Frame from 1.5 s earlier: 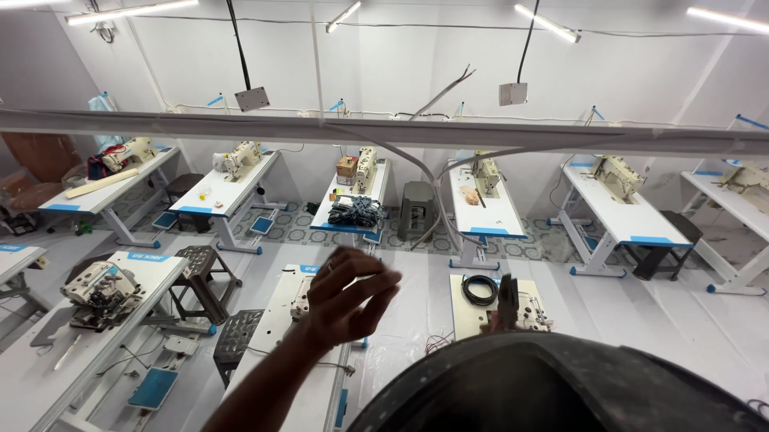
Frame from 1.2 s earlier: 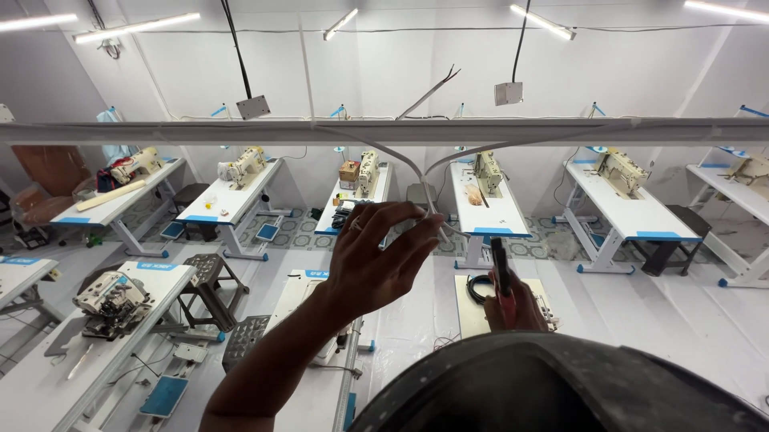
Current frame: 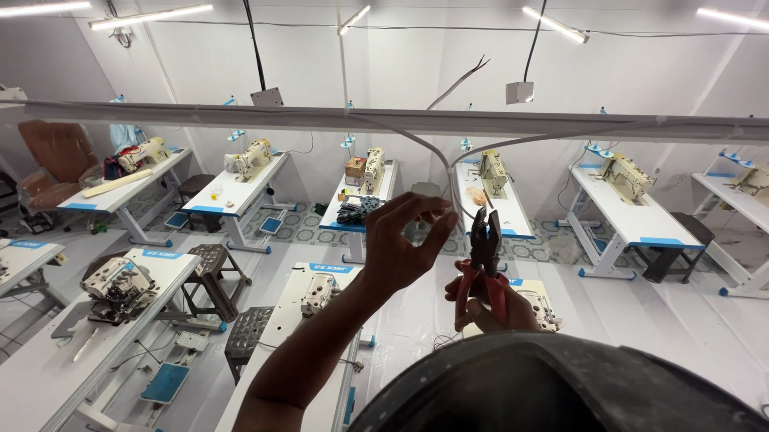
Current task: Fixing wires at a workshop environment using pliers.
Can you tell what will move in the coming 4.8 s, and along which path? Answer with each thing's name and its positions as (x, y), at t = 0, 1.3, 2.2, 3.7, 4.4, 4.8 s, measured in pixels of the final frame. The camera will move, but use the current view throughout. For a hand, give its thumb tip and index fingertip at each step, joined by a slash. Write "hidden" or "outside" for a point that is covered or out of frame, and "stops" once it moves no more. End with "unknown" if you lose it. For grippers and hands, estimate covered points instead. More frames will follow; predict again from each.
red-handled pliers: (483, 264) (482, 189) (595, 193) (583, 208) (568, 210) (557, 218)
tied pair of white cables: (455, 192) (452, 176) (466, 154) (465, 58) (461, 66) (471, 81)
left hand: (453, 218)/(449, 205) (457, 204)/(455, 170) (495, 139)/(472, 130) (458, 62)/(455, 65) (456, 73)/(452, 74) (473, 83)/(469, 66)
right hand: (467, 301)/(463, 267) (484, 203)/(509, 155) (563, 215)/(601, 166) (560, 230)/(591, 181) (549, 235)/(574, 187) (539, 243)/(559, 195)

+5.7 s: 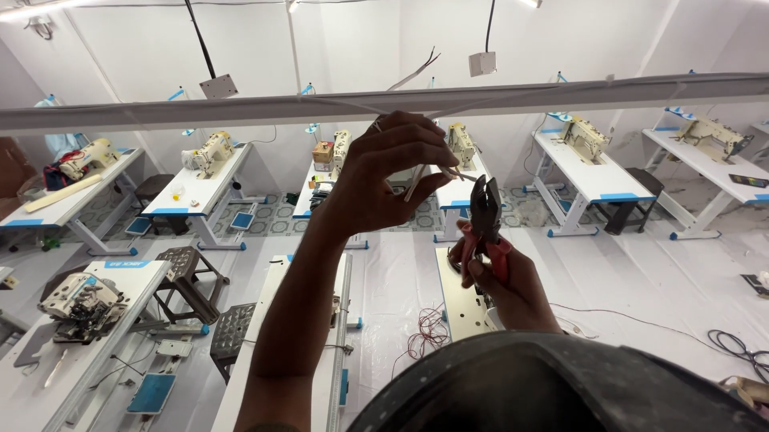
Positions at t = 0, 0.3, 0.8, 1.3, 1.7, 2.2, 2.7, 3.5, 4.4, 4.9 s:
red-handled pliers: (485, 230) (495, 223) (542, 185) (512, 196) (528, 176) (529, 185) (504, 210) (479, 190) (461, 192) (477, 182)
tied pair of white cables: (427, 156) (424, 159) (426, 159) (415, 160) (417, 165) (419, 163) (401, 159) (403, 162) (410, 164) (418, 166)
left hand: (454, 182)/(452, 165) (458, 186)/(454, 176) (445, 182)/(443, 181) (441, 188)/(442, 189) (446, 204)/(446, 194) (442, 208)/(443, 197) (430, 201)/(425, 187) (391, 182)/(386, 180) (404, 183)/(404, 181) (409, 189)/(413, 188)
right hand: (469, 264)/(458, 232) (478, 243)/(484, 214) (477, 203)/(491, 186) (461, 200)/(486, 157) (461, 199)/(484, 149) (459, 194)/(484, 151) (434, 188)/(478, 158) (429, 180)/(429, 173) (434, 172)/(440, 178) (445, 163)/(453, 168)

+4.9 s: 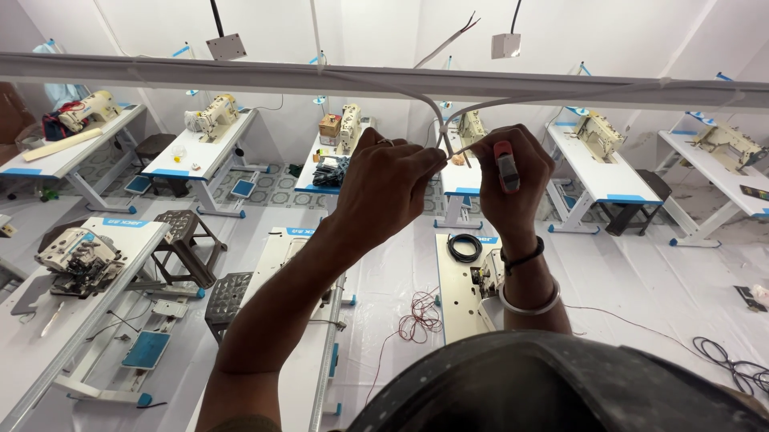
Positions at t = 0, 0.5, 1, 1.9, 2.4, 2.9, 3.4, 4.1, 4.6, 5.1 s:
red-handled pliers: (506, 166) (506, 164) (507, 165) (536, 238) (490, 231) (499, 219) (500, 208) (476, 228) (474, 229) (492, 223)
left hand: (435, 167)/(440, 166) (439, 164)/(444, 164) (436, 164)/(442, 164) (442, 173)/(456, 166) (448, 176)/(447, 171) (443, 204)/(452, 184) (437, 205)/(449, 183) (430, 200)/(447, 175) (430, 205)/(449, 178) (438, 214)/(451, 182)
right hand: (474, 143)/(483, 149) (478, 139)/(486, 147) (483, 137)/(491, 146) (486, 213)/(496, 211) (444, 208)/(448, 201) (447, 212)/(449, 205) (451, 209)/(445, 201) (437, 195)/(440, 194) (437, 200)/(443, 200) (449, 204)/(448, 197)

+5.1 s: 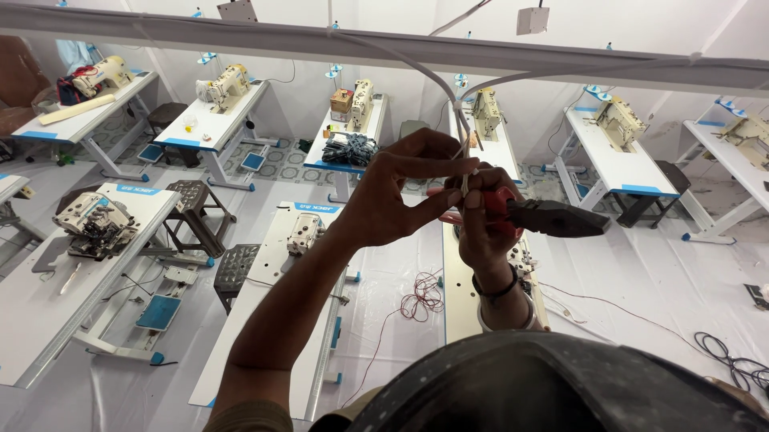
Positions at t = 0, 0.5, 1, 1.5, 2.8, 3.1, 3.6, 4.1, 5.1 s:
red-handled pliers: (514, 212) (508, 220) (499, 212) (512, 236) (449, 200) (446, 182) (444, 235) (449, 217) (460, 172)
tied pair of white cables: (464, 132) (469, 132) (464, 136) (466, 135) (466, 120) (465, 120) (478, 127) (483, 114) (483, 123)
left hand: (458, 200)/(476, 167) (466, 192)/(476, 160) (460, 98)/(455, 97) (486, 158)/(485, 98) (482, 119)/(474, 115) (474, 125)/(474, 116) (479, 122)/(482, 113) (489, 120)/(491, 109) (476, 138)/(492, 120)
right hand: (469, 191)/(469, 183) (467, 185)/(470, 187) (471, 180)/(476, 180) (469, 201)/(474, 201) (431, 221)/(415, 195) (431, 185)/(418, 175) (441, 229)/(430, 215) (468, 274)/(470, 271) (444, 194)/(448, 154)

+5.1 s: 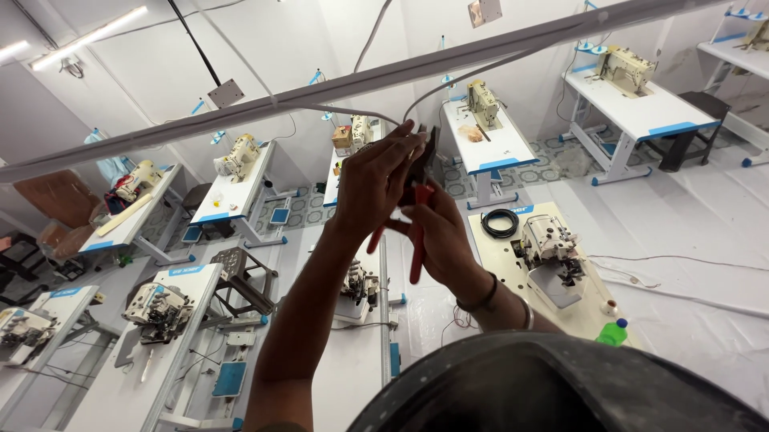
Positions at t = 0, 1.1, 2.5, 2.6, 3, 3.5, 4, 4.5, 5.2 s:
red-handled pliers: (417, 186) (421, 171) (508, 299) (500, 309) (489, 283) (471, 249) (437, 248) (435, 281) (428, 226)
tied pair of white cables: (416, 139) (414, 143) (410, 165) (410, 165) (406, 178) (408, 179) (408, 185) (414, 180) (408, 172)
left hand: (414, 154)/(421, 134) (402, 157)/(411, 144) (410, 178)/(369, 143) (425, 185)/(392, 157) (409, 195)/(405, 166) (408, 199)/(404, 174) (409, 207)/(410, 181) (415, 203)/(410, 180) (411, 197)/(405, 180)
right hand: (407, 210)/(402, 172) (407, 189)/(405, 163) (505, 279)/(505, 285) (498, 275)/(497, 279) (488, 274)/(481, 269) (459, 263)/(449, 236) (428, 262)/(442, 197) (438, 300)/(442, 256) (418, 247)/(412, 230)

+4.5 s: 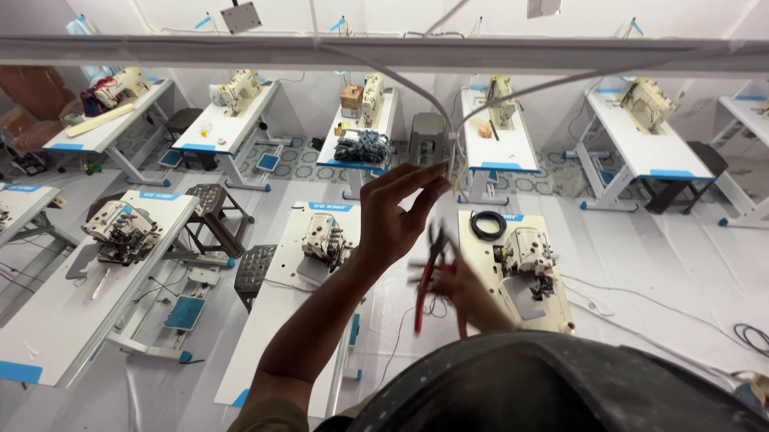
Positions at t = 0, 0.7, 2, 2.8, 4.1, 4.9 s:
red-handled pliers: (433, 266) (449, 213) (467, 216) (475, 214) (472, 207) (469, 206)
left hand: (445, 186)/(448, 161) (445, 179)/(444, 160) (453, 175)/(450, 133) (458, 176)/(456, 134) (460, 181)/(481, 134) (456, 183)/(481, 142)
right hand: (432, 286)/(443, 243) (434, 232)/(431, 213) (450, 240)/(445, 208) (456, 235)/(452, 206) (456, 232)/(450, 216) (455, 233)/(449, 219)

